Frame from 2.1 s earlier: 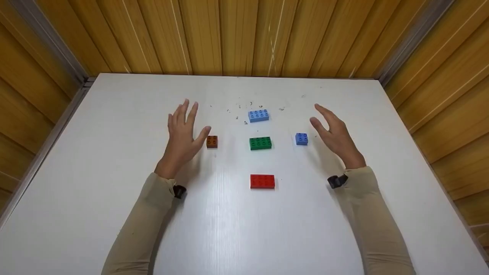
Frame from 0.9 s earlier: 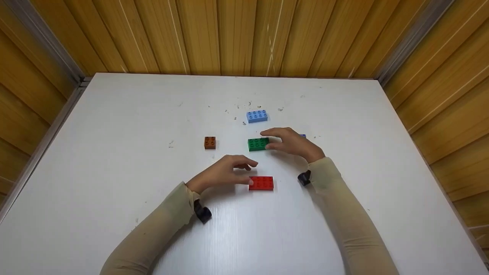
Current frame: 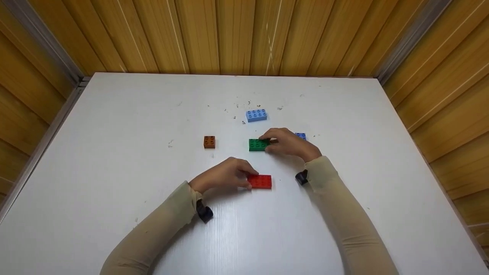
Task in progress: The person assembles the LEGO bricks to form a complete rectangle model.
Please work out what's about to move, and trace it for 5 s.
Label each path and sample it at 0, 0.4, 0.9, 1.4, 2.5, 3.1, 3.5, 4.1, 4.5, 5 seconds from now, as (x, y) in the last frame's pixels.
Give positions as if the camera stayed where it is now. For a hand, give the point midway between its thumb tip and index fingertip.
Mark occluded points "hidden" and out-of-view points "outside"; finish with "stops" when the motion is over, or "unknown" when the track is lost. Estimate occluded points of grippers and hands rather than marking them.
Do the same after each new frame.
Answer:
red LEGO brick: (260, 182) (256, 179) (251, 173) (249, 170) (246, 162) (247, 159) stops
green LEGO brick: (260, 144) (262, 147) (263, 148) (266, 150) (270, 153) (270, 155) stops
left hand: (259, 184) (256, 180) (251, 175) (248, 171) (245, 163) stops
right hand: (266, 148) (268, 150) (270, 152) (273, 153) (278, 157) stops

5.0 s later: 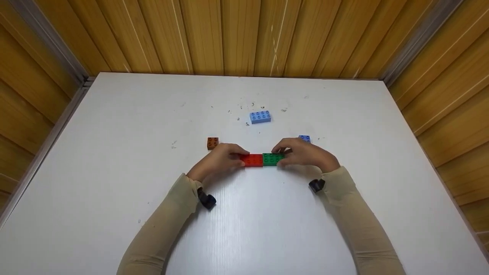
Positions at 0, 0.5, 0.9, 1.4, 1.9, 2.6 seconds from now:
right hand: (279, 162) (278, 145) (277, 131) (271, 122) stops

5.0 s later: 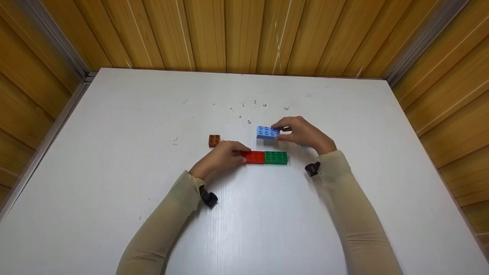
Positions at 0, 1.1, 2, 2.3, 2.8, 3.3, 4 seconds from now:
long light blue LEGO brick: (267, 133) (267, 144) (265, 150) stops
right hand: (277, 137) (276, 148) (275, 154) (274, 154) stops

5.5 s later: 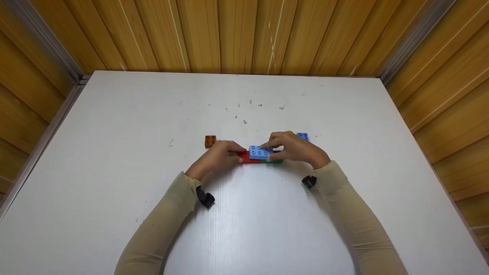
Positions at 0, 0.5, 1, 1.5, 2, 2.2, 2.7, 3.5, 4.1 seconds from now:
left hand: (248, 158) (247, 158) (247, 157) (247, 158) (247, 158) (247, 158) (247, 158) (248, 156) (238, 148)

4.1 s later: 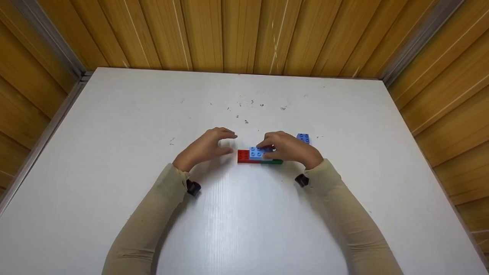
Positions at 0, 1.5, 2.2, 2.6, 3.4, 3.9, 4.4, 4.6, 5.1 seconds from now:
small brown LEGO brick: hidden (212, 141) (217, 142) (226, 145) (236, 149) (239, 151) (241, 152) stops
left hand: (239, 147) (219, 149) (225, 148) (232, 149) (242, 154) (245, 155) stops

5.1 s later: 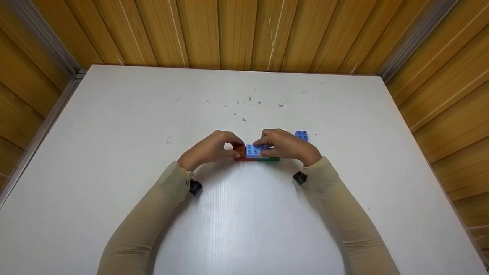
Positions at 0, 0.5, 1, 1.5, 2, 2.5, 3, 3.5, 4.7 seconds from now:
right hand: (261, 153) (261, 154) (261, 154) (261, 154) (260, 153) (260, 153) (261, 153) (265, 153) (286, 142)

